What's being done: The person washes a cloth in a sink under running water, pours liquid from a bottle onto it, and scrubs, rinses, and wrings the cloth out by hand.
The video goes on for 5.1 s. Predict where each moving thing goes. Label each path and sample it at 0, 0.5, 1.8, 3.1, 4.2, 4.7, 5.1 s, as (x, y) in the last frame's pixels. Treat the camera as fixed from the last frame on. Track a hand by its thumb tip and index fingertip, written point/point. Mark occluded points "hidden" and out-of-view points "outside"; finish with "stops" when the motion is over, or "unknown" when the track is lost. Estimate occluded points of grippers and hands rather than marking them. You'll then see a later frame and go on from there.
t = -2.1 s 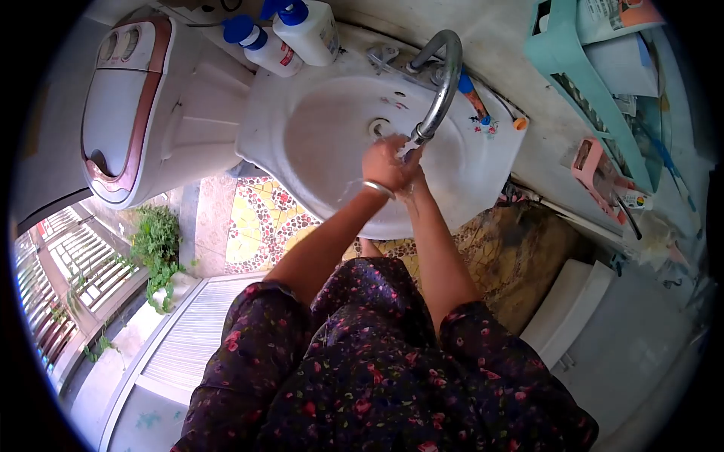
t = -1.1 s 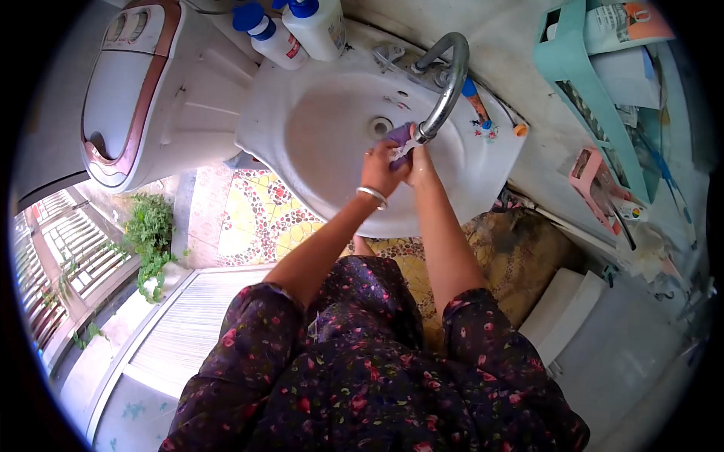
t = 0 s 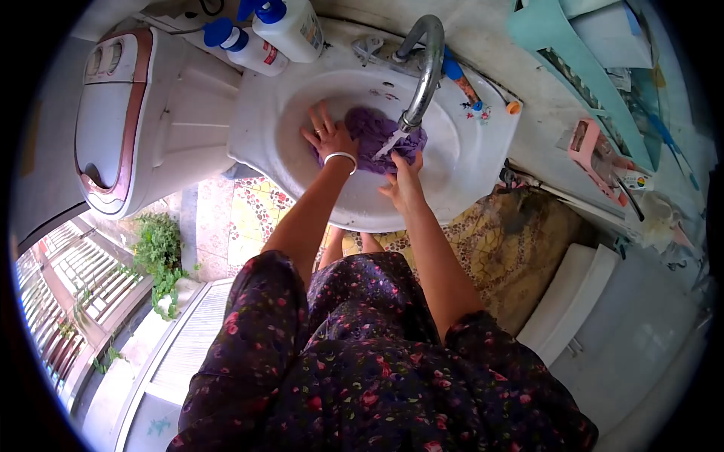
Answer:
purple cloth: (379, 138) (373, 159) (390, 142) (365, 154) (402, 125) (395, 153) (362, 142)
left hand: (352, 132)/(343, 117) (380, 111)/(373, 122) (382, 141)/(369, 133) (376, 125)/(380, 127) (403, 148)/(391, 131) (406, 193)/(412, 192) (346, 134)/(340, 129)
right hand: (393, 155)/(414, 155) (393, 140)/(378, 139) (418, 112)/(442, 94) (356, 166)/(357, 171) (435, 107)/(453, 87) (382, 112)/(366, 125) (394, 142)/(389, 150)

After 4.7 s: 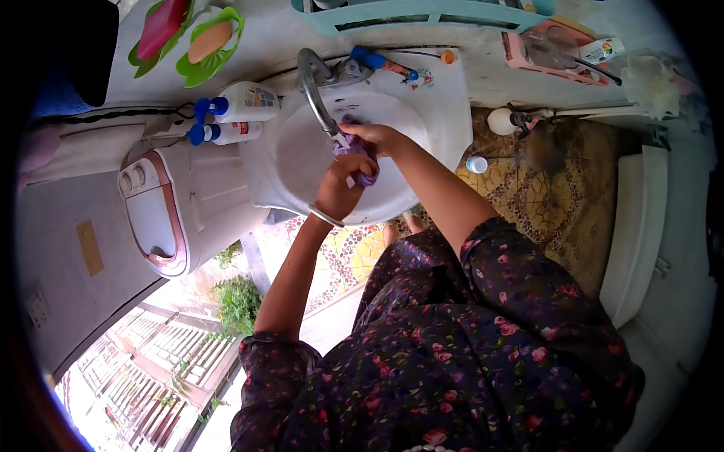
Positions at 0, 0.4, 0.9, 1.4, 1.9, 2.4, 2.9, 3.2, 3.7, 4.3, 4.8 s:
purple cloth: (356, 150) (334, 154) (356, 143) (336, 168) (346, 153) (358, 161) (353, 172) (348, 164) (354, 174) stops
left hand: (367, 177)/(367, 174) (315, 155)/(311, 153) (348, 147)/(339, 144) (295, 169)/(297, 162) (349, 163)/(346, 156) (311, 165)/(300, 157) (344, 133)/(342, 133) (337, 130)/(332, 134) (295, 129)/(314, 133) (322, 130)/(326, 138) (344, 119)/(346, 132)
right hand: (338, 125)/(338, 140) (359, 142)/(365, 149) (352, 102)/(365, 97) (359, 151)/(348, 151) (372, 136)/(375, 166) (356, 154)/(347, 161) (338, 163)/(340, 173) (341, 173)/(353, 150) (343, 173)/(340, 179) (347, 150)/(331, 162) (333, 171)/(343, 173)

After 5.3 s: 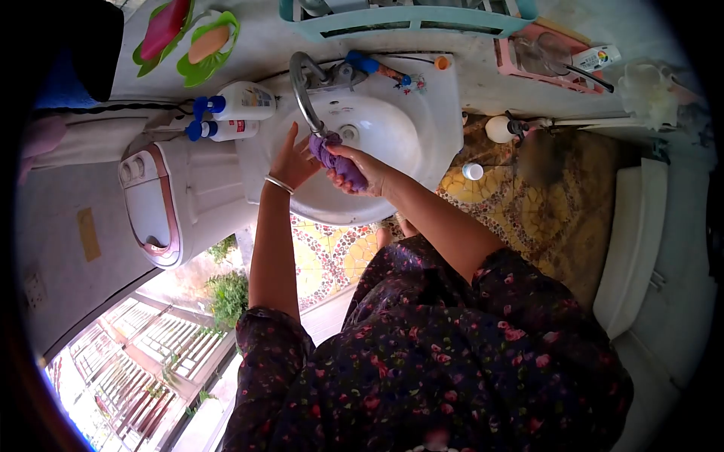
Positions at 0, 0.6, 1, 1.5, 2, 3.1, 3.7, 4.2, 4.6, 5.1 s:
purple cloth: (338, 162) (330, 163) (334, 164) (340, 165) (345, 166) (299, 193) (251, 177) (338, 203) (414, 156) (408, 150)
left hand: (310, 144)/(325, 139) (323, 121)/(328, 132) (352, 133)/(346, 142) (356, 155)/(352, 159) (336, 161)/(309, 154) (286, 205)/(301, 188) (267, 180)/(245, 166) (363, 214)/(349, 199) (441, 151)/(437, 130) (424, 171)/(426, 156)
right hand: (326, 153)/(326, 171) (310, 173)/(321, 179) (326, 177)/(335, 180) (331, 189)/(333, 175) (343, 182)/(360, 167) (322, 222)/(311, 213) (368, 198)/(362, 195) (435, 154)/(430, 148) (480, 168)/(475, 161) (478, 177)/(473, 170)

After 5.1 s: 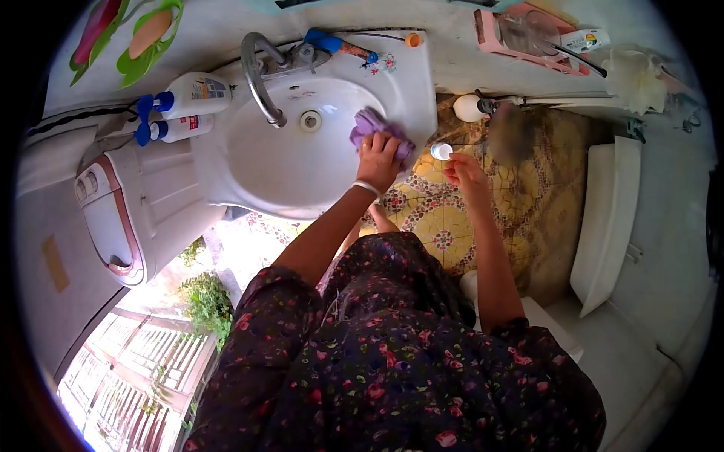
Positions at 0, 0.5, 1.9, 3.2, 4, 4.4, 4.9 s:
purple cloth: (378, 134) (315, 172) (357, 123) (368, 163) (391, 84) (341, 67) (376, 54)
bunch of blue toothbrush, tube and orange-tipped wire: (342, 46) (342, 46) (342, 46) (342, 46) (348, 46) (315, 103) (289, 135)
left hand: (397, 157)/(398, 141) (304, 168)/(311, 160) (360, 151)/(357, 140) (375, 181)/(370, 169) (347, 43)/(345, 38) (306, 96)/(308, 91) (268, 130)/(280, 126)
right hand: (456, 161)/(450, 154) (308, 68)/(309, 52) (375, 135)/(366, 115) (399, 168)/(393, 147) (405, 76)/(426, 51) (339, 58)/(330, 37) (322, 105)/(334, 55)

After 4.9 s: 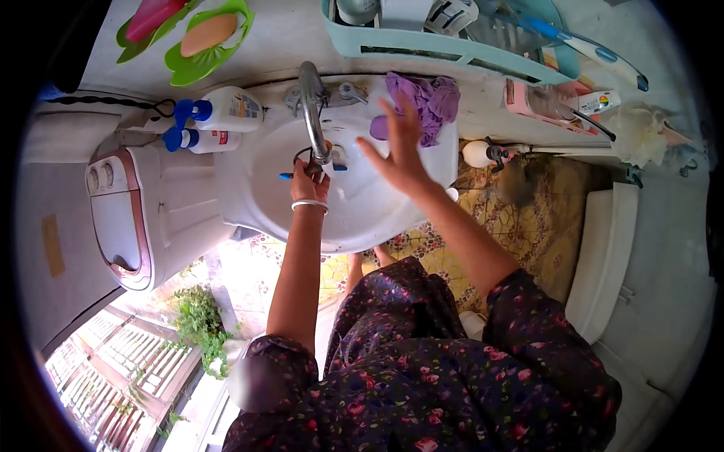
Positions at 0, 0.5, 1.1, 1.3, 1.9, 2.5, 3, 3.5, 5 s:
purple cloth: (421, 106) (421, 106) (378, 118) (431, 105) (393, 105) (418, 164) (378, 113) (375, 107) (422, 152)
curved chrome faucet spout: (309, 93) (348, 55) (356, 50) stops
bunch of blue toothbrush, tube and orange-tipped wire: (317, 167) (340, 169) (344, 169) (342, 170) (346, 168) (368, 160) (349, 167) (339, 170) (395, 98)
left hand: (297, 159)/(308, 157) (322, 157)/(330, 161) (326, 157)/(334, 165) (325, 157)/(332, 165) (330, 153)/(336, 163) (366, 141)/(375, 149) (353, 154)/(358, 161) (342, 157)/(351, 165) (392, 82)/(391, 86)
right hand: (364, 147)/(382, 101) (394, 101)/(393, 91) (378, 117)/(378, 95) (428, 107)/(433, 89) (389, 102)/(383, 86) (422, 168)/(419, 153) (381, 110)/(376, 95) (384, 108)/(370, 94) (418, 157)/(415, 133)

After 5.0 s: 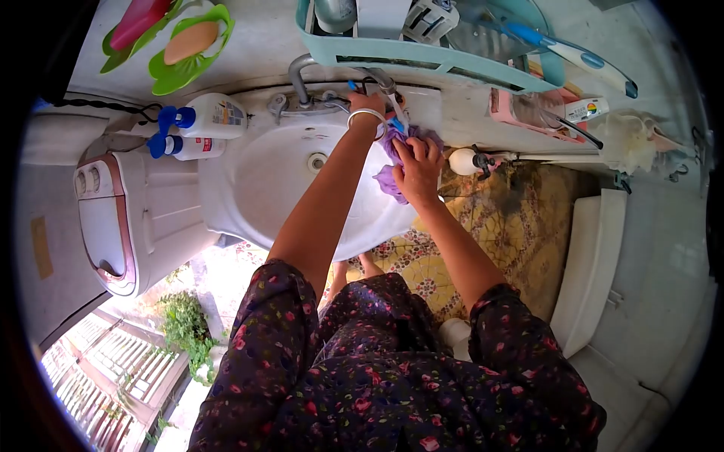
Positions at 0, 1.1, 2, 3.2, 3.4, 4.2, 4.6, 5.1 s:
purple cloth: (405, 160) (404, 157) (388, 146) (252, 148) (252, 148) (250, 150) (240, 153) (213, 178)
curved chrome faucet spout: (338, 62) (334, 56) (311, 84) (248, 72) stops
bunch of blue toothbrush, tube and orange-tipped wire: (380, 106) (394, 97) stops
pair of white bottles with blue pumps: (206, 129) (206, 129) (206, 129) (205, 130) (205, 130) (209, 128) (203, 188) (213, 234)
left hand: (377, 90)/(376, 94) (374, 103)/(366, 84) (334, 104)/(344, 109) (188, 115)/(170, 94) (189, 120)/(175, 102) (184, 113)/(171, 112) (173, 199)/(165, 199) (171, 240)/(161, 242)
right hand: (400, 165)/(398, 142) (400, 160)/(401, 138) (407, 131)/(405, 114) (249, 149)/(249, 131) (251, 147)/(250, 129) (252, 143)/(251, 130) (244, 136)/(240, 133) (212, 200)/(200, 190)

